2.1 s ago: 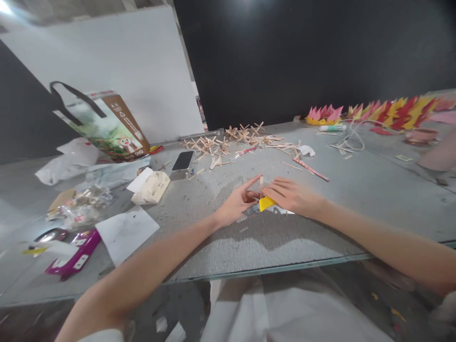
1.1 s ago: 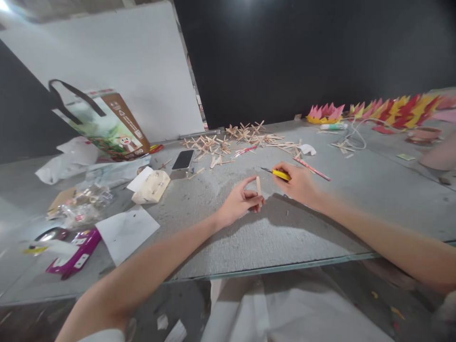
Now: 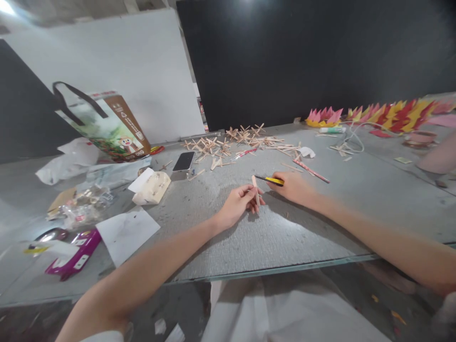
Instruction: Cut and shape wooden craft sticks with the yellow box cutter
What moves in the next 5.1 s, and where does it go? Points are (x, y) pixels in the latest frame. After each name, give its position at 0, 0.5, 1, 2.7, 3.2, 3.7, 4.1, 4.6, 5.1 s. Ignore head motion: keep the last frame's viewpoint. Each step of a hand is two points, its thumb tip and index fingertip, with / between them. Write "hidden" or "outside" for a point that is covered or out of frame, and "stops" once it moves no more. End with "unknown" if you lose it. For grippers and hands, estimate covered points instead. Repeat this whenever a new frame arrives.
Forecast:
flat wooden craft stick: (256, 190) (256, 191) (258, 196) (258, 196) (258, 196) (249, 187) (243, 184) (243, 185) (254, 183)
thin wooden stick: hidden hidden hidden (288, 165) (288, 164) (276, 160) (253, 183) (253, 188) (252, 188)
red patterned pencil: (311, 171) (311, 171) (311, 171) hidden hidden hidden (282, 175) (288, 179) (288, 179)
left hand: (259, 188)/(261, 196) (260, 188)/(262, 195) (263, 195)/(260, 194) (267, 202)/(261, 195) (268, 203)/(261, 195) (255, 190)/(251, 187) (249, 188)/(244, 184) (250, 190)/(244, 182) (252, 191)/(247, 181)
right hand: (269, 183)/(275, 188) (269, 182)/(274, 187) (270, 181)/(273, 186) (294, 167)/(295, 166) (296, 163)/(296, 165) (281, 164)/(276, 164) (267, 191)/(253, 185) (266, 194)/(250, 189) (263, 194)/(251, 189)

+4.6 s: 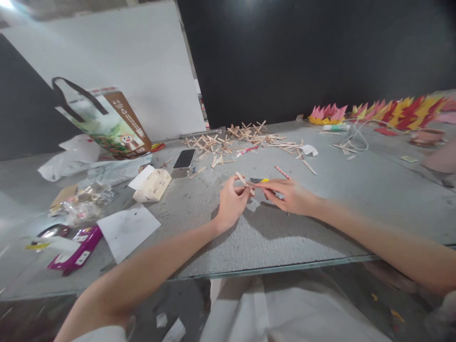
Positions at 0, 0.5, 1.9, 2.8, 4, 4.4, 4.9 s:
flat wooden craft stick: (244, 183) (255, 182) (250, 184) (251, 185) (252, 190) stops
left hand: (251, 188)/(245, 180) (253, 189)/(248, 179) (253, 191)/(252, 180) (251, 193)/(253, 182) stops
right hand: (267, 192)/(251, 187) (264, 193)/(252, 187) (263, 194)/(258, 194) (265, 197)/(255, 196) (267, 203)/(255, 193) stops

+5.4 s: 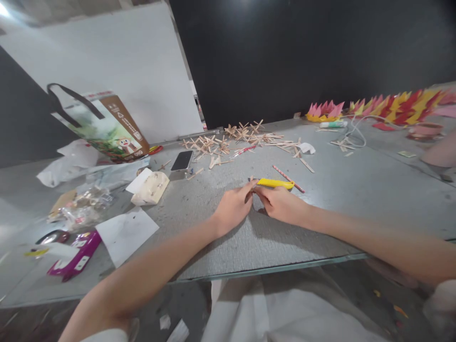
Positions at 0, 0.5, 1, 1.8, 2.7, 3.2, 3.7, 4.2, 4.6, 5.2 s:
flat wooden craft stick: hidden hidden hidden (227, 172) (232, 174) (232, 175) (232, 174) (232, 175) (239, 179) (242, 180)
narrow wooden craft stick: (307, 165) (307, 165) (307, 165) (307, 165) (299, 165) (279, 161) (270, 166) (269, 168) (290, 158) (300, 159)
left hand: (249, 195)/(257, 182) (251, 192)/(258, 180) (246, 192)/(257, 179) (232, 179)/(233, 169) (237, 183)/(239, 174) (237, 183)/(239, 174) (237, 184)/(239, 174) (238, 184)/(239, 174) (250, 185)/(240, 164) (252, 187)/(238, 165)
right hand: (263, 203)/(253, 195) (263, 195)/(254, 192) (263, 195)/(255, 194) (265, 186)/(260, 187) (300, 166)/(302, 164) (285, 163)/(280, 160) (278, 170)/(275, 161) (278, 170)/(275, 162) (297, 158)/(294, 156) (266, 187)/(264, 184)

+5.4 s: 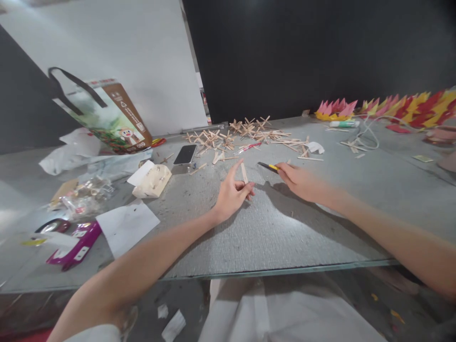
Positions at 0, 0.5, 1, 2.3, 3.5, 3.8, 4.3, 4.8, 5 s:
yellow box cutter: (274, 168) (285, 162) (273, 185) (270, 189) (273, 176) (279, 168) (278, 171) (284, 163) (285, 163)
flat wooden craft stick: (244, 176) (243, 175) (245, 177) (245, 178) (240, 174) (261, 189) (258, 187) (259, 180) (260, 179)
left hand: (255, 183)/(241, 162) (253, 181)/(249, 181) (252, 186)/(245, 168) (249, 186)/(246, 169) (250, 177)/(242, 178) (267, 191)/(261, 197) (252, 180)/(252, 187) (252, 181)/(248, 182) (249, 175)/(256, 187)
right hand: (279, 172)/(274, 173) (282, 166)/(276, 156) (273, 188)/(256, 178) (271, 192)/(255, 180) (270, 177)/(272, 186) (269, 174)/(273, 178) (267, 178)/(281, 188) (273, 170)/(283, 178) (273, 170)/(283, 178)

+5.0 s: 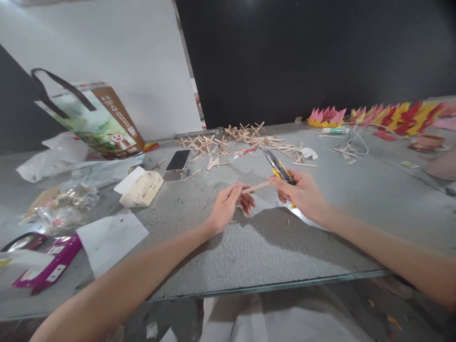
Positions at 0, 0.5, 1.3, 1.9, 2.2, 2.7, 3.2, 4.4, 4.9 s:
yellow box cutter: (281, 171) (275, 178) (276, 174) (270, 180) (268, 186) (269, 188) (270, 190) (270, 180) (268, 201)
flat wooden craft stick: (256, 187) (250, 183) (256, 187) (252, 186) (238, 175) (243, 176) (244, 177) (239, 175) (261, 186)
left hand: (244, 182)/(252, 195) (248, 184)/(245, 189) (260, 190)/(260, 199) (255, 193)/(255, 207) (240, 182)/(239, 194) (243, 186)/(244, 197) (243, 189)/(242, 196) (243, 179)/(241, 194) (262, 202)/(258, 209)
right hand: (269, 178)/(279, 185) (263, 185)/(273, 194) (266, 183)/(267, 180) (272, 179)/(265, 171) (270, 189)/(259, 176) (270, 190)/(258, 178) (267, 193)/(257, 180) (269, 178)/(262, 176) (272, 195)/(256, 194)

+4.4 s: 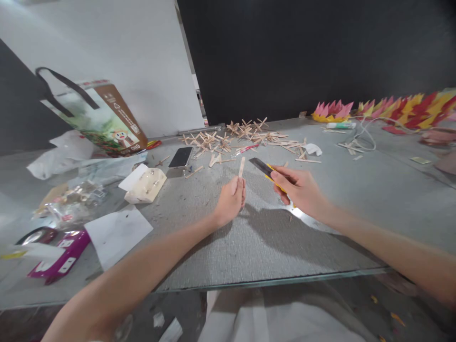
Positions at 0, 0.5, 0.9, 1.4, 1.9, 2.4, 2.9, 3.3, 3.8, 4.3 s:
yellow box cutter: (272, 177) (270, 198) (270, 199) (282, 181) (273, 183) (277, 216) (279, 217) (279, 218) (280, 221) (283, 223)
flat wooden craft stick: (241, 172) (263, 182) (264, 182) (250, 178) (246, 177) (248, 179) (253, 180) stops
left hand: (244, 176)/(243, 191) (264, 199)/(259, 206) (265, 202)/(263, 206) (253, 185)/(252, 200) (245, 183)/(246, 200) (249, 189)/(252, 200) (253, 191)/(251, 204) stops
right hand: (271, 175)/(264, 172) (273, 192)/(257, 190) (275, 190)/(263, 192) (268, 182)/(274, 189) (267, 188)/(266, 189) (258, 197)/(265, 205) (259, 195)/(267, 208) stops

